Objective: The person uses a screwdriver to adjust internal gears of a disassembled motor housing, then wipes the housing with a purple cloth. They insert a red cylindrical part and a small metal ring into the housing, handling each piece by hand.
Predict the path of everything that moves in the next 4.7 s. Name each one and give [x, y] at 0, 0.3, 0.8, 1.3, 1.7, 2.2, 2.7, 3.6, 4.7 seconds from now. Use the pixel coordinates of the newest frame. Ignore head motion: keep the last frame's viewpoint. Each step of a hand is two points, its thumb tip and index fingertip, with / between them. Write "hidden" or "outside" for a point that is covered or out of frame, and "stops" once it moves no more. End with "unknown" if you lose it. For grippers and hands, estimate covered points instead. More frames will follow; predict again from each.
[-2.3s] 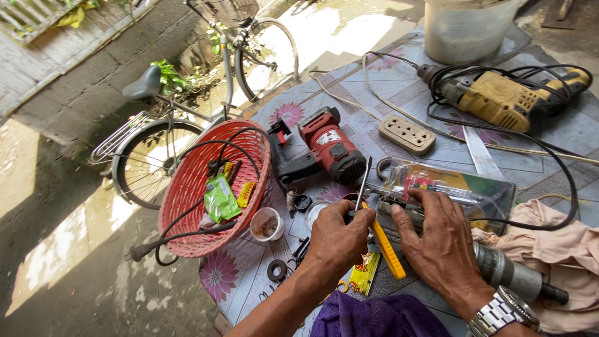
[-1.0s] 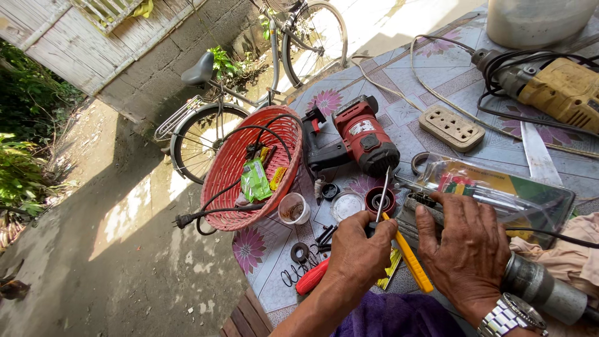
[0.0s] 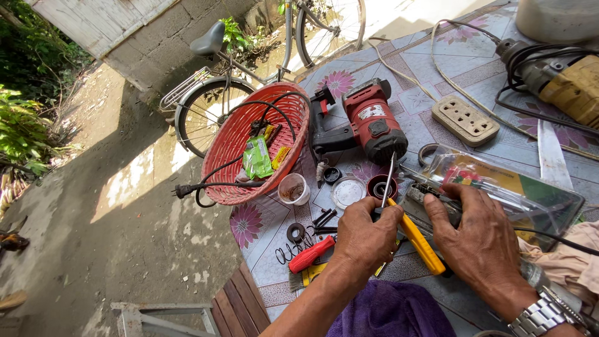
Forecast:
black-handled screwdriver: [384, 201] [377, 201] [376, 204] [379, 210] [376, 210] [374, 209] [375, 217] [395, 227] [352, 241]
yellow utility knife: [417, 240] [412, 239] [412, 242] [417, 251] [414, 251] [410, 252] [414, 260] [457, 256] [480, 252]
grey metal gear housing: [482, 251] [482, 251] [482, 251] [482, 251] [485, 279] [475, 293] [475, 303] [496, 312] [465, 286]
left hand: [400, 207]/[396, 213] [391, 208]/[390, 212] [391, 211]/[390, 218] [395, 217]/[394, 225] [392, 216]/[393, 221] [390, 216]/[392, 221] [392, 228]/[395, 233] [412, 236]/[415, 243] [351, 260]/[349, 249]
right hand: [426, 202]/[445, 193] [430, 202]/[447, 197] [429, 203]/[444, 198] [430, 202]/[452, 192] [428, 217]/[456, 196] [425, 269]/[447, 221] [408, 291]/[450, 225] [439, 257]/[438, 239] [456, 244]/[458, 237]

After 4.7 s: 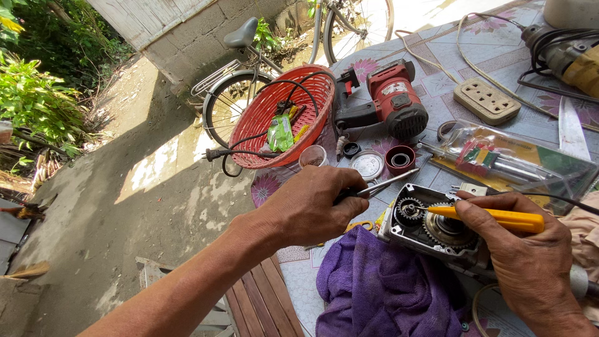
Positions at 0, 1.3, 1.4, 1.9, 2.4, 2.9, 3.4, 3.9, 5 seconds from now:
black-handled screwdriver: [363, 192] [366, 202] [365, 201] [363, 204] [365, 203] [364, 200] [361, 202] [363, 202] [359, 205]
yellow utility knife: [489, 217] [488, 220] [488, 218] [483, 218] [481, 233] [485, 241] [487, 247] [491, 249] [486, 250]
left hand: [362, 207]/[360, 203] [357, 210]/[371, 205] [357, 210]/[370, 205] [355, 214]/[371, 206] [358, 213]/[367, 210] [354, 207]/[363, 205] [351, 211]/[358, 207] [349, 208]/[374, 207] [347, 210]/[370, 208]
right hand: [465, 210]/[467, 205] [449, 212]/[451, 208] [448, 208]/[455, 209] [443, 206]/[456, 210] [439, 214]/[454, 213] [430, 216]/[446, 218] [432, 220]/[444, 218] [437, 219]/[445, 223] [436, 216]/[447, 225]

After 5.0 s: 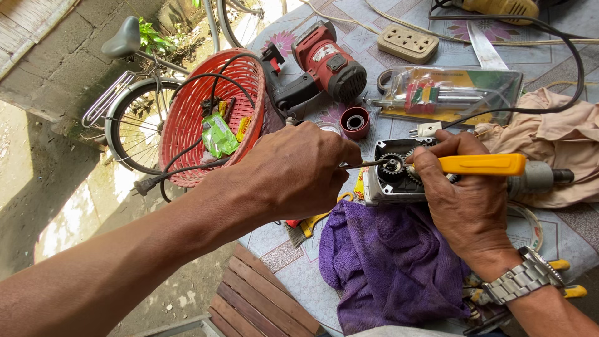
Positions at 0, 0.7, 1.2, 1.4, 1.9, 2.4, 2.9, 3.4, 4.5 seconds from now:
black-handled screwdriver: [346, 168] [341, 166] [344, 167] [346, 167] [359, 168] [362, 171] [366, 174] [358, 180] [341, 188]
yellow utility knife: [472, 165] [453, 159] [461, 168] [464, 168] [463, 170] [462, 174] stops
left hand: [337, 176]/[356, 167] [323, 171]/[342, 172] [314, 174]/[328, 179] [315, 176]/[322, 182] [311, 187]/[321, 183] [333, 201]/[326, 202] [326, 205]/[322, 200] [315, 211]/[321, 202] [308, 217]/[319, 205]
right hand: [418, 151]/[429, 157] [404, 144]/[419, 161] [406, 153]/[405, 155] [410, 152]/[407, 152] [409, 152]/[408, 159] [407, 157]/[408, 166] [409, 158]/[409, 166] stops

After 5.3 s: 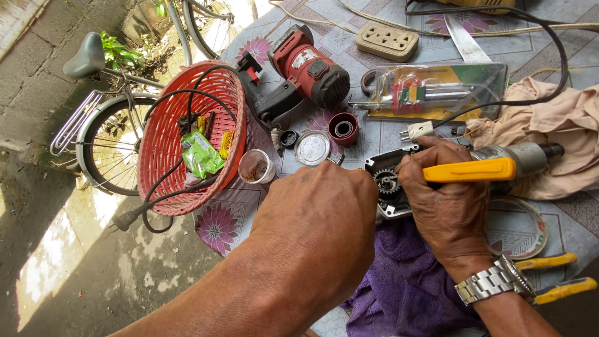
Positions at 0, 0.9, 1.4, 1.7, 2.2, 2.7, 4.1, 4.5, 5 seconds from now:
black-handled screwdriver: hidden [346, 201] [340, 205] [340, 203] [338, 201] [333, 197] [316, 223] [326, 225] [338, 214]
yellow utility knife: [464, 171] [445, 176] [433, 178] [435, 175] [436, 179] [437, 184] [433, 175] stops
left hand: [348, 225]/[342, 227] [313, 236]/[318, 229] [316, 237]/[316, 233] [314, 240]/[320, 234] [308, 238]/[321, 224] [320, 219]/[331, 205] [315, 240]/[337, 223] [319, 240]/[332, 227] [326, 243]/[337, 226]
right hand: [402, 160]/[413, 166] [390, 170]/[406, 177] [383, 176]/[399, 178] [385, 174]/[400, 175] [381, 174]/[396, 175] [378, 174]/[396, 181] [382, 172]/[399, 176] stops

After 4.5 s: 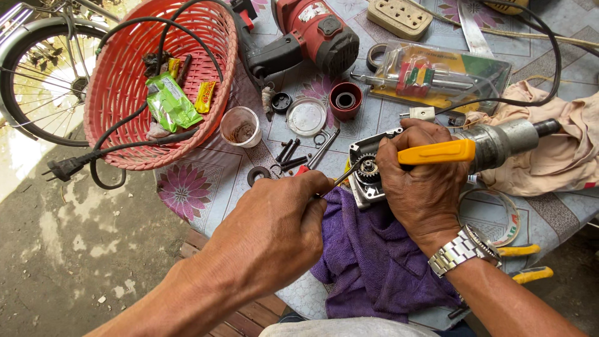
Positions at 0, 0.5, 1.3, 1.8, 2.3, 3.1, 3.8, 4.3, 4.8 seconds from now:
black-handled screwdriver: [328, 190] [339, 181] [340, 177] [338, 182] [340, 178] [334, 173] [338, 170] [333, 179] [332, 182]
left hand: [321, 205]/[331, 193] [326, 209]/[335, 194] [316, 214]/[328, 196] [314, 217]/[330, 192] [315, 212]/[327, 194] [311, 205]/[323, 187] [316, 199]/[330, 182] [319, 200]/[324, 188] [317, 207]/[318, 201]

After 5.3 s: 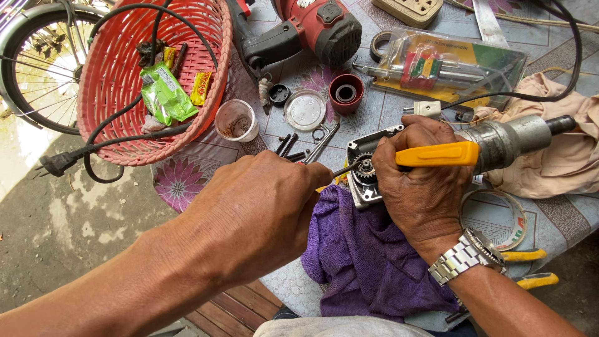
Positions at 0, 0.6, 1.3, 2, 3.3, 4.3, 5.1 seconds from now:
black-handled screwdriver: [334, 175] [335, 169] [334, 162] [333, 168] [341, 176] [335, 163] [335, 160]
yellow utility knife: [433, 154] [436, 155] [438, 158] [439, 153] [438, 157] [442, 165] [443, 170]
left hand: [313, 202]/[317, 198] [320, 200]/[317, 188] [300, 183]/[323, 167] [307, 196]/[333, 168] [321, 207]/[329, 193] [302, 184]/[325, 173] [288, 170]/[329, 159]

